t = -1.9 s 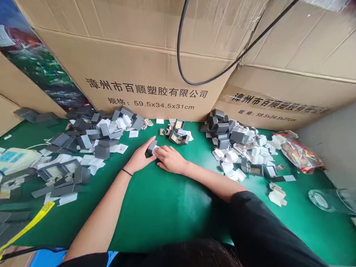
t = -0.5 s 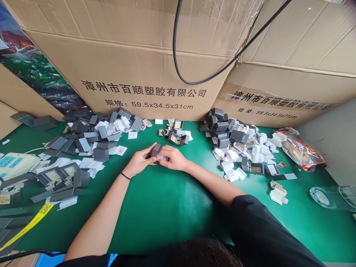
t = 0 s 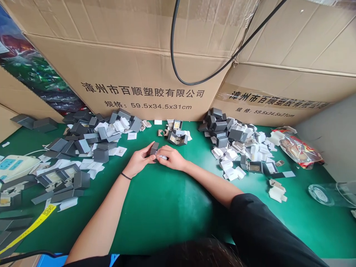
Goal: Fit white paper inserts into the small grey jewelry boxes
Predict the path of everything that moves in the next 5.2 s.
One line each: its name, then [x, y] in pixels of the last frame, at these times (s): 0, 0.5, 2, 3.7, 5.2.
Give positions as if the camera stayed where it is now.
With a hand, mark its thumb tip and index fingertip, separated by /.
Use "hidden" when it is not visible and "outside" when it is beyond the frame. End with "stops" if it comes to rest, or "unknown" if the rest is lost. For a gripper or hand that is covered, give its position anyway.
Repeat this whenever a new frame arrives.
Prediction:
small grey jewelry box: [155, 151] [155, 150] [231, 140] hidden hidden
left hand: [156, 156]/[153, 142] [157, 156]/[152, 140] [229, 147]/[233, 138] [170, 157]/[178, 158] [121, 153]/[130, 154]
right hand: [158, 160]/[156, 160] [161, 156]/[159, 150] [223, 145]/[223, 145] [187, 164]/[195, 177] [130, 138]/[128, 130]

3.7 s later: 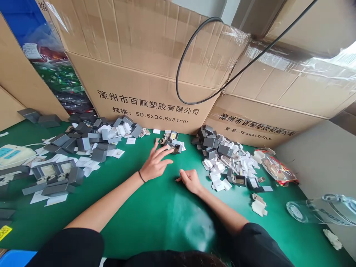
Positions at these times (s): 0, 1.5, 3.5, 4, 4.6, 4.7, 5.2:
small grey jewelry box: hidden hidden [100, 149] [125, 149] [162, 147] [166, 145] [166, 154]
white paper card: hidden hidden hidden [141, 145] [167, 147] [172, 148] [166, 151]
left hand: [165, 162]/[172, 164] [120, 154]/[127, 156] [91, 144]/[94, 140] [119, 150]/[127, 145] [157, 146]/[158, 140] [161, 145]/[162, 138] [162, 150]/[165, 147]
right hand: [180, 169]/[185, 183] [129, 142]/[129, 135] [146, 148]/[143, 146] [145, 146]/[145, 148] [171, 151]/[172, 152] [173, 150]/[172, 151] [164, 157]/[164, 156]

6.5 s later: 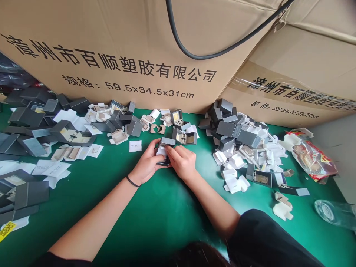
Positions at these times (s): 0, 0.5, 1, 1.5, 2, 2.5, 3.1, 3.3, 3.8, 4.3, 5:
small grey jewelry box: [165, 151] [165, 151] [163, 150] [159, 147] [160, 146] [157, 146] [158, 145] [157, 144] [149, 149] [115, 149] [116, 151]
white paper card: [162, 151] [162, 151] [160, 149] [157, 147] [158, 147] [157, 146] [157, 147] [155, 146] [149, 146] [115, 147] [116, 149]
left hand: [167, 156]/[164, 140] [167, 155]/[164, 141] [167, 153]/[161, 141] [166, 152]/[159, 140] [165, 153]/[159, 140] [164, 152]/[159, 141] [163, 154]/[159, 141] [162, 154]/[159, 141] [156, 154]/[153, 141] [122, 152]/[122, 140] [127, 152]/[123, 142]
right hand: [170, 150]/[166, 149] [169, 149]/[165, 149] [166, 149]/[164, 147] [160, 152]/[161, 145] [159, 153]/[159, 144] [160, 153]/[159, 145] [155, 157]/[155, 144] [154, 157]/[156, 143] [162, 154]/[158, 141] [140, 150]/[139, 142] [143, 146]/[139, 141]

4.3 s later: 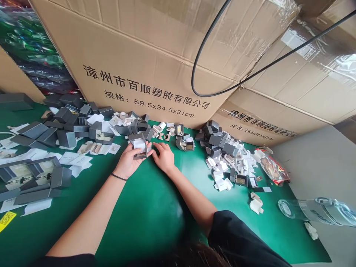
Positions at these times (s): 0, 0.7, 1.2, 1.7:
right hand: [153, 151]/[152, 145] [156, 147]/[152, 144] [150, 151]/[152, 143] [140, 161]/[137, 152]

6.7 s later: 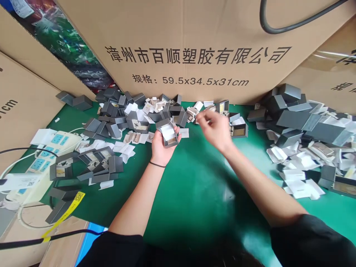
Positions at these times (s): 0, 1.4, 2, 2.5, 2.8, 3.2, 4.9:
small grey jewelry box: [167, 133] [188, 142] [190, 145] [191, 149] [178, 139] stops
white paper card: [167, 131] [187, 140] [189, 142] [189, 147] [179, 141] [179, 140] [177, 137]
left hand: [163, 128]/[170, 122] [180, 133]/[188, 134] [184, 135]/[190, 133] [189, 139]/[191, 134] [181, 134]/[179, 127] [181, 134]/[179, 127] [175, 131]/[176, 126]
right hand: [195, 118]/[194, 118] [195, 136]/[189, 134] [196, 134]/[193, 130] [193, 137]/[190, 134] [183, 152]/[181, 148] [179, 157]/[181, 150] unknown

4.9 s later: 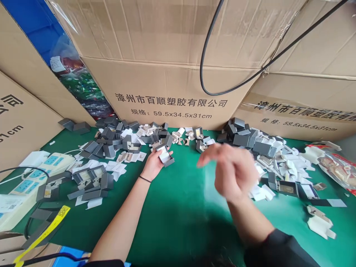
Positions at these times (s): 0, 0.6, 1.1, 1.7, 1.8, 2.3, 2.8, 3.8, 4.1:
small grey jewelry box: [165, 156] [162, 155] [161, 157] [161, 164] [161, 164] [161, 162] [164, 166] stops
white paper card: [164, 155] [162, 154] [161, 155] [161, 162] [162, 162] [161, 160] [164, 164] stops
white folded paper insert: [178, 135] [178, 133] [182, 132] [177, 147] [176, 149] [174, 150] [175, 153] stops
left hand: [163, 150]/[164, 146] [160, 150]/[162, 146] [158, 149]/[163, 146] [162, 152]/[169, 149] stops

